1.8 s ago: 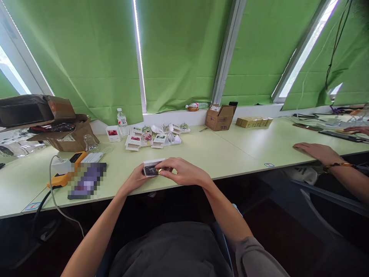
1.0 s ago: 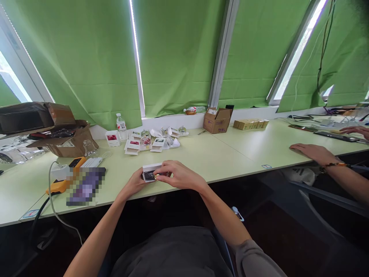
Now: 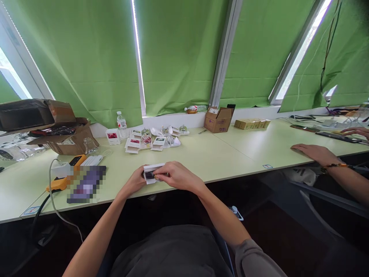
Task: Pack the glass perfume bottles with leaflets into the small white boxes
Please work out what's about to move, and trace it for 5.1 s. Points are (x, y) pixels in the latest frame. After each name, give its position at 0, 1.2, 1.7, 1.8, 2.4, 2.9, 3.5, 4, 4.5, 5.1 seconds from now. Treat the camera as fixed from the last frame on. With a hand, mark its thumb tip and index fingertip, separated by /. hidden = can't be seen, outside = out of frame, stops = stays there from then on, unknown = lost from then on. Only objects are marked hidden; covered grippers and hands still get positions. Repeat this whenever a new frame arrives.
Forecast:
small white box with yellow flower picture: (152, 173) (152, 173) (152, 174) (152, 174) (152, 173) (153, 174) (152, 172) (151, 166) (151, 164) (154, 166)
glass perfume bottle with gold cap: (150, 175) (150, 175) (150, 175) (150, 175) (150, 175) (150, 174) (152, 172) (152, 165) hidden hidden
left hand: (155, 179)/(156, 170) (155, 179)/(155, 170) (154, 179)/(156, 169) (154, 179)/(156, 170) (155, 179)/(157, 170) (154, 179)/(156, 168) (156, 178)/(157, 167) (154, 172)/(157, 167) (151, 167)/(149, 159) (147, 163)/(146, 160)
right hand: (158, 178)/(155, 180) (157, 176)/(154, 179) (156, 176)/(154, 179) (156, 176)/(154, 179) (156, 176)/(153, 178) (157, 175)/(154, 179) (160, 171)/(156, 173) (159, 172)/(158, 167) (160, 164)/(158, 165) (161, 163)/(163, 166)

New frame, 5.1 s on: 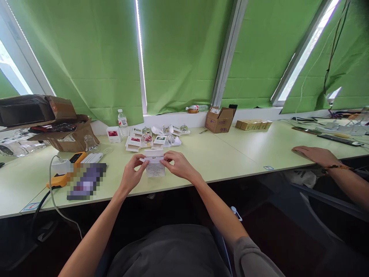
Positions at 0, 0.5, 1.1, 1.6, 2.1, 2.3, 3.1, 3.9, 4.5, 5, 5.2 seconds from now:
right hand: (162, 162)/(164, 165) (162, 161)/(162, 151) (160, 158)/(160, 156) (160, 157)/(161, 157) (161, 156)/(161, 165) (161, 156)/(161, 165) (161, 157)/(161, 165) (161, 157)/(161, 165) (161, 157)/(160, 164) (160, 157)/(159, 162) (159, 158)/(159, 161)

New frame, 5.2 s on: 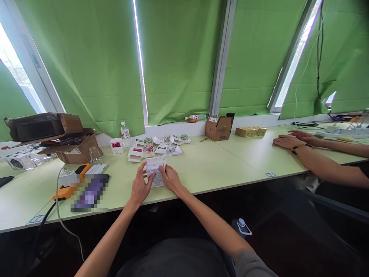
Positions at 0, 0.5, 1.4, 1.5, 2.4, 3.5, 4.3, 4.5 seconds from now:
right hand: (160, 167)/(160, 170) (156, 171)/(159, 166) (157, 171)/(164, 158) (157, 171)/(164, 159) (157, 171)/(158, 165) (156, 172)/(159, 164) (156, 173)/(164, 158) (156, 172)/(161, 162)

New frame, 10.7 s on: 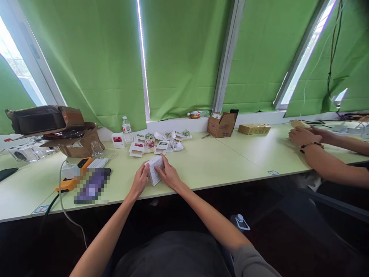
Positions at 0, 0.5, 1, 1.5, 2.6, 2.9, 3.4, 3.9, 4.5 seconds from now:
small white box with yellow flower picture: (155, 171) (154, 168) (152, 168) (151, 168) (152, 168) (151, 169) (139, 167) (123, 160) (116, 148)
left hand: (149, 165)/(153, 163) (152, 167)/(153, 159) (150, 165)/(147, 156) (149, 165)/(144, 158) (150, 171)/(145, 158) (144, 189)/(142, 174) (139, 199)/(139, 186) (137, 199)/(137, 186) (137, 198)/(136, 186)
right hand: (156, 168)/(161, 154) (150, 183)/(159, 155) (150, 182)/(151, 171) (153, 178)/(156, 163) (154, 176)/(156, 158) (155, 175)/(155, 158) (141, 171)/(142, 158) (123, 164)/(126, 155) (119, 146)/(118, 144)

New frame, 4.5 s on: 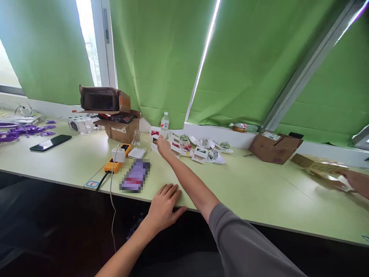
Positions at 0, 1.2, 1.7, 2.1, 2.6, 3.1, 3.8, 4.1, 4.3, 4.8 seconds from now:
small white box with green picture: (199, 155) (199, 155) (199, 155) (199, 155) (203, 158) (201, 164) (190, 174) (189, 176) (190, 177) (192, 174)
clear glass perfume bottle: (212, 155) (212, 155) (212, 155) (212, 155) (217, 159) (216, 165) (207, 174) stops
white paper leaflet: (219, 159) (219, 159) (219, 159) (220, 161) (225, 165) (226, 171) (222, 184) (222, 186) (223, 188) (224, 190)
left hand: (187, 209)/(185, 193) (182, 208)/(185, 196) (181, 209)/(185, 199) (182, 209)/(186, 201) (183, 210)/(187, 202) (183, 210)/(188, 202) (196, 183)/(192, 173) (198, 191)/(193, 173) (203, 196)/(202, 178) (215, 219)/(216, 196)
right hand: (163, 142)/(161, 140) (167, 145)/(166, 141) (214, 161)/(212, 159) (212, 166)/(211, 166) (215, 170)/(216, 170) (216, 180)/(216, 181) (210, 197)/(206, 196) (209, 198)/(206, 199) (209, 200)/(205, 199) (225, 181)/(226, 180)

